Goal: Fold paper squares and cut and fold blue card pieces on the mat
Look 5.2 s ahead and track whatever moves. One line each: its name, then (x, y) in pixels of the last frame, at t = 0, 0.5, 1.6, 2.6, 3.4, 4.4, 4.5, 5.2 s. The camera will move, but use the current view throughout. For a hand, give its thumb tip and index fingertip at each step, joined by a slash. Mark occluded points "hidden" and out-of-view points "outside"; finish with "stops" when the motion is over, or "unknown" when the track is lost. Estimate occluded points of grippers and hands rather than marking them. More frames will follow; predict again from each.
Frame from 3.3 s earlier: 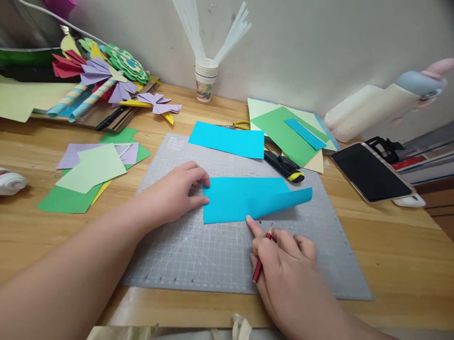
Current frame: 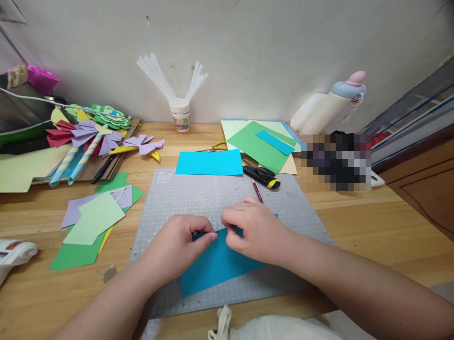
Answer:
large blue card sheet: (223, 259) (232, 255) (214, 270) (248, 225) (229, 244) (232, 227) (220, 208) (222, 218)
left hand: (216, 234)/(212, 247) (218, 237)/(211, 248) (205, 238)/(206, 246) (204, 207)/(192, 189) (197, 197)/(193, 191) (190, 193)/(188, 195) (178, 186)/(178, 189) (190, 195)/(191, 189)
right hand: (235, 230)/(234, 234) (284, 216)/(283, 220) (225, 235)/(229, 241) (255, 212)/(259, 215) (240, 194)/(221, 229) (271, 186)/(242, 193) (297, 179)/(253, 190) (256, 199)/(244, 190)

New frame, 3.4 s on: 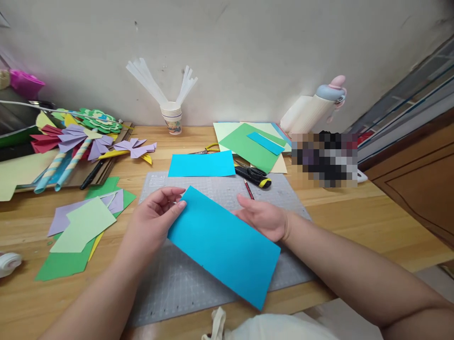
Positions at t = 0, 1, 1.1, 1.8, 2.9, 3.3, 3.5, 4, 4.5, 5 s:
large blue card sheet: (221, 244) (223, 227) (211, 209) (214, 219) (227, 230) (220, 262) (216, 262) (214, 272) stops
left hand: (189, 199)/(185, 193) (181, 195)/(181, 198) (170, 189)/(170, 192) (182, 197)/(184, 191) (168, 207)/(179, 210) (207, 256)/(209, 246) (204, 259)/(204, 259) (202, 260)/(203, 260) (204, 250)/(198, 259) (206, 250)/(198, 260)
right hand: (232, 195)/(213, 229) (258, 186)/(233, 194) (283, 178)/(243, 190) (247, 199)/(236, 190) (253, 201)/(255, 205) (247, 223)/(248, 230) (250, 216)/(245, 219) (215, 246)/(215, 248) (211, 244)/(210, 248) (256, 223)/(264, 228)

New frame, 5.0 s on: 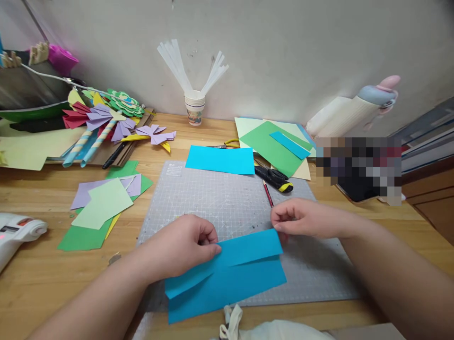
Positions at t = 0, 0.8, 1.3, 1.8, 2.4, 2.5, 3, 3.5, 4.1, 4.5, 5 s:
large blue card sheet: (226, 273) (213, 283) (253, 263) (238, 254) (233, 261) (233, 261) (237, 257) (237, 254) (223, 266) (224, 264) (259, 247)
left hand: (222, 248)/(212, 256) (219, 244)/(216, 254) (212, 241)/(207, 251) (219, 228)/(214, 229) (218, 228)/(210, 240) (218, 229)/(210, 240) (220, 230)/(208, 242) (216, 225)/(210, 234) (216, 229)/(219, 230) (209, 234)/(209, 243) (200, 220)/(199, 229)
right hand: (275, 228)/(284, 234) (229, 244)/(229, 251) (266, 230)/(274, 237) (251, 227)/(256, 234) (228, 229)/(229, 232) (234, 229)/(236, 232) (288, 230)/(287, 234) (259, 229)/(253, 221) (230, 239)/(233, 245) (234, 233)/(237, 240) (271, 222)/(278, 230)

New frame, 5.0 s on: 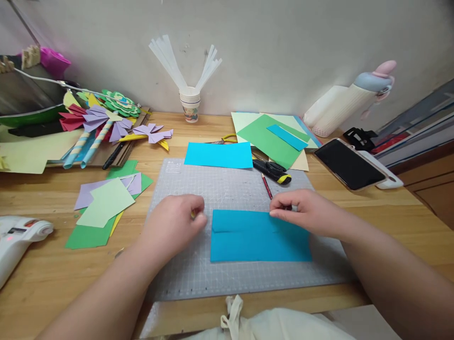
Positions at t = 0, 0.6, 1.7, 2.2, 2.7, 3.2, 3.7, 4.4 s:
large blue card sheet: (259, 237) (255, 240) (209, 240) (209, 245) (209, 245) (207, 245) (206, 233) (205, 231)
left hand: (200, 213)/(200, 222) (218, 209)/(222, 189) (197, 202)/(202, 188) (207, 207)/(209, 193) (208, 200)/(209, 183) (205, 198)/(204, 180) (208, 201)/(207, 182) unknown
right hand: (269, 212)/(276, 220) (262, 214)/(264, 218) (222, 191)/(220, 189) (218, 180)/(215, 175) (220, 180)/(214, 175) (219, 181)/(220, 176) (221, 177)/(219, 173) (226, 185)/(222, 179)

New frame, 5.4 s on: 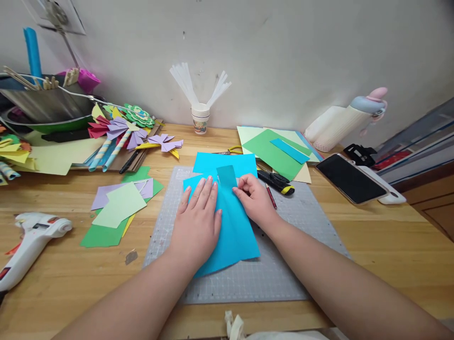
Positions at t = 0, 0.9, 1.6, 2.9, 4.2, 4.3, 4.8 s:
large blue card sheet: (220, 227) (216, 222) (216, 223) (216, 218) (205, 210) stops
right hand: (234, 189)/(240, 190) (235, 196)/(234, 192) (235, 203)/(236, 198) (241, 215)/(239, 211) (246, 238)/(247, 237) (245, 241)/(248, 241) (249, 244)/(253, 246)

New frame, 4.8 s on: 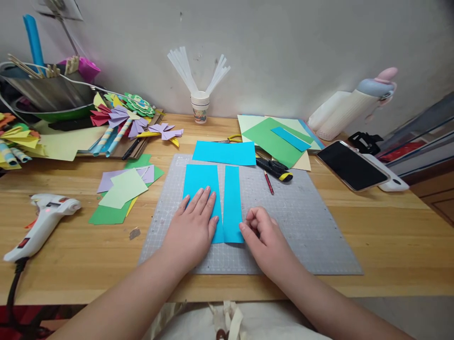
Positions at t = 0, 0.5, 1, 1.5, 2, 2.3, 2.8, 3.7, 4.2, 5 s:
large blue card sheet: (202, 194) (203, 194) (201, 201) (201, 201) (201, 201) (201, 201) (207, 197) (247, 204) (237, 199) (234, 201)
narrow blue card strip: (233, 203) (238, 205) (252, 205) (125, 169) (134, 174) (140, 178) stops
left hand: (216, 216)/(216, 195) (216, 216)/(216, 195) (247, 250)/(254, 235) (124, 167)/(124, 174) unknown
right hand: (243, 224)/(246, 226) (250, 231)/(249, 231) (271, 259)/(276, 272) (274, 191)/(270, 191) (269, 195)/(263, 195) (264, 202)/(258, 203) (263, 206)/(257, 207) (270, 234)/(252, 224) (248, 244)/(229, 220) (245, 254)/(227, 231)

